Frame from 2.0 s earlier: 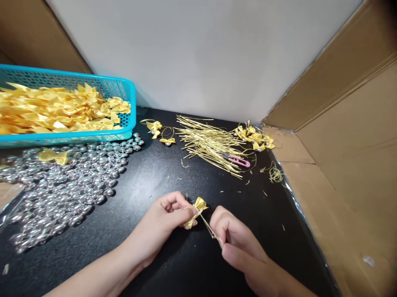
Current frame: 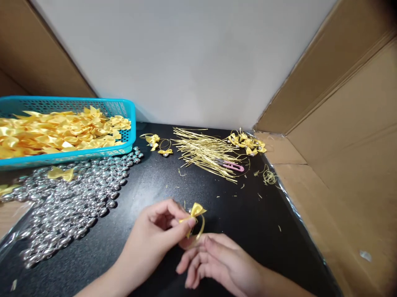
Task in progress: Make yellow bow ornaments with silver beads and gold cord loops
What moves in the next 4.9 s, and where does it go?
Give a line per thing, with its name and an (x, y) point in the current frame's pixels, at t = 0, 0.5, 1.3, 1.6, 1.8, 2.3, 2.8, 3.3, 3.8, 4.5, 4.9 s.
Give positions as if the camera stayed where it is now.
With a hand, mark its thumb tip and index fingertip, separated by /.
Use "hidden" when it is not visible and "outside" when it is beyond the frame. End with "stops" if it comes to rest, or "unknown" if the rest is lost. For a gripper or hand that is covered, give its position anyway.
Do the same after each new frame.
yellow bow ornament with silver bead and gold cord loop: (194, 215) (207, 225) (201, 221) (202, 222) (202, 224) (204, 228) (205, 230) (205, 231) (205, 233) (205, 239) (204, 238)
left hand: (195, 222)/(185, 230) (203, 237)/(199, 246) (202, 222)/(189, 233) (204, 224)/(190, 235) (204, 226)/(190, 234) (205, 232)/(196, 234) (208, 235)/(203, 235) (208, 236)/(204, 235) (207, 239)/(207, 236) (207, 242)/(207, 236) (205, 238)/(197, 241)
right hand: (208, 235)/(186, 248) (231, 209)/(224, 207) (217, 229)/(228, 251) (217, 235)/(231, 252) (216, 236)/(231, 253) (219, 238)/(231, 257) (217, 239)/(231, 257) (216, 240)/(229, 258) (215, 241)/(229, 263) (214, 243)/(220, 265) (214, 244)/(219, 266)

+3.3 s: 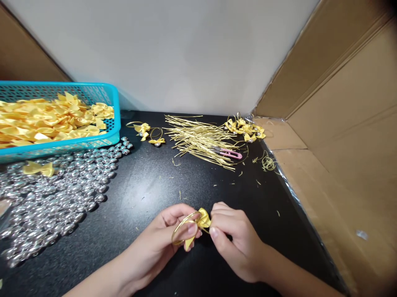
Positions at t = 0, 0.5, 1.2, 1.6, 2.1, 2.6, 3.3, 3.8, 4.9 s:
yellow bow ornament with silver bead and gold cord loop: (199, 222) (199, 224) (199, 229) (198, 229) (198, 229) (200, 233) (201, 235) stops
left hand: (201, 227)/(198, 225) (201, 230)/(201, 226) (200, 233)/(201, 227) (199, 229)/(191, 232) (200, 231)/(193, 234) (204, 235)/(192, 235) (206, 238)/(194, 240) (204, 240)/(198, 241) (205, 240)/(197, 238)
right hand: (212, 229)/(226, 247) (210, 231)/(225, 252) (208, 233)/(216, 255) (209, 235)/(215, 255) (212, 238)/(228, 253) (209, 239)/(224, 262) (213, 245)/(233, 258) (213, 241)/(233, 255) (212, 242)/(229, 258)

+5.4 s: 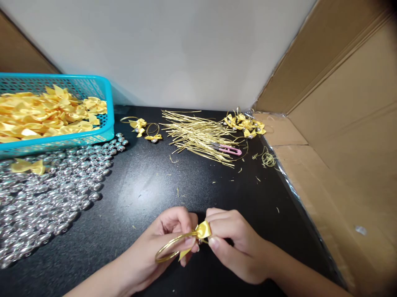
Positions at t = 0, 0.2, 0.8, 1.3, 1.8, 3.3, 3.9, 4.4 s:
left hand: (199, 239)/(185, 241) (198, 234)/(189, 239) (197, 238)/(194, 237) (197, 238)/(182, 244) (196, 238)/(188, 241) (196, 237)/(191, 236) (198, 238)/(194, 238) (200, 235)/(203, 224)
right hand: (209, 241)/(231, 256) (209, 241)/(228, 258) (211, 242)/(228, 255) (209, 243)/(218, 266) (211, 243)/(218, 261) (210, 236)/(230, 252) (209, 237)/(230, 251) (209, 235)/(212, 260)

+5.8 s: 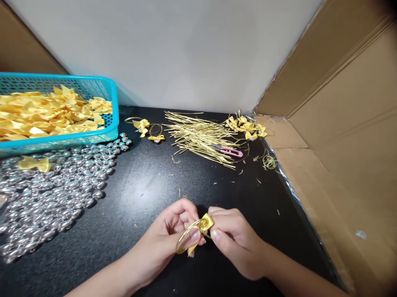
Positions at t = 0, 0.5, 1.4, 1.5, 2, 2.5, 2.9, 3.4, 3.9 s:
yellow bow ornament with silver bead and gold cord loop: (201, 226) (201, 227) (202, 228) (202, 228) (202, 228) (203, 230) (199, 221) (199, 220) (198, 214)
left hand: (204, 233)/(196, 229) (203, 232)/(194, 230) (202, 232)/(197, 229) (200, 230)/(197, 228) (201, 231)/(198, 232) (202, 232)/(198, 235) (200, 226)/(196, 223) (202, 222)/(197, 218) (193, 220)/(192, 225)
right hand: (210, 230)/(219, 253) (209, 230)/(214, 257) (212, 232)/(214, 256) (212, 231)/(215, 255) (212, 232)/(223, 252) (212, 234)/(217, 257) (207, 224)/(211, 239) (207, 215)/(208, 227) (206, 215)/(200, 215)

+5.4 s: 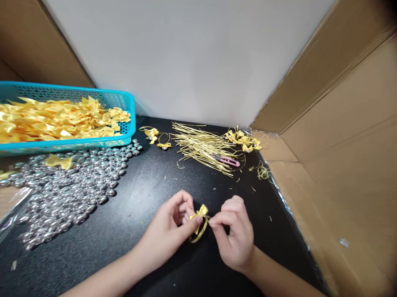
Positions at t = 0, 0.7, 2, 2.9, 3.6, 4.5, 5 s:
left hand: (205, 215)/(192, 214) (205, 216)/(203, 218) (201, 214)/(205, 211) (201, 214)/(207, 202) (201, 216)/(207, 197) (202, 215)/(206, 195) (201, 214)/(204, 194)
right hand: (218, 219)/(213, 225) (213, 214)/(214, 212) (231, 221)/(235, 213) (222, 237)/(227, 225) (247, 286)/(247, 258) (250, 265)/(248, 250) (249, 260)/(248, 247)

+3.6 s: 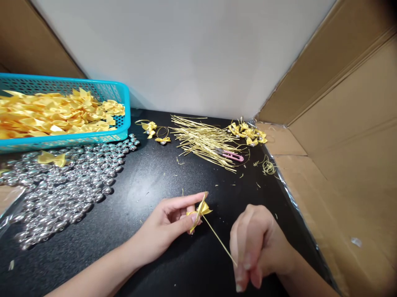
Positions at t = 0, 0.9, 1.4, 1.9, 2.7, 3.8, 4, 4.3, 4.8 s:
left hand: (202, 217)/(208, 195) (203, 215)/(208, 193) (201, 214)/(205, 192) (205, 221)/(212, 207) (205, 218)/(210, 217) (203, 214)/(196, 220) (203, 216)/(196, 220) (205, 221)/(197, 220) (205, 218)/(197, 223)
right hand: outside/(254, 271) (257, 279)/(255, 262) (256, 272)/(255, 258) (233, 213)/(228, 220) (238, 224)/(231, 226) (212, 227)/(211, 229) (214, 228)/(214, 233) stops

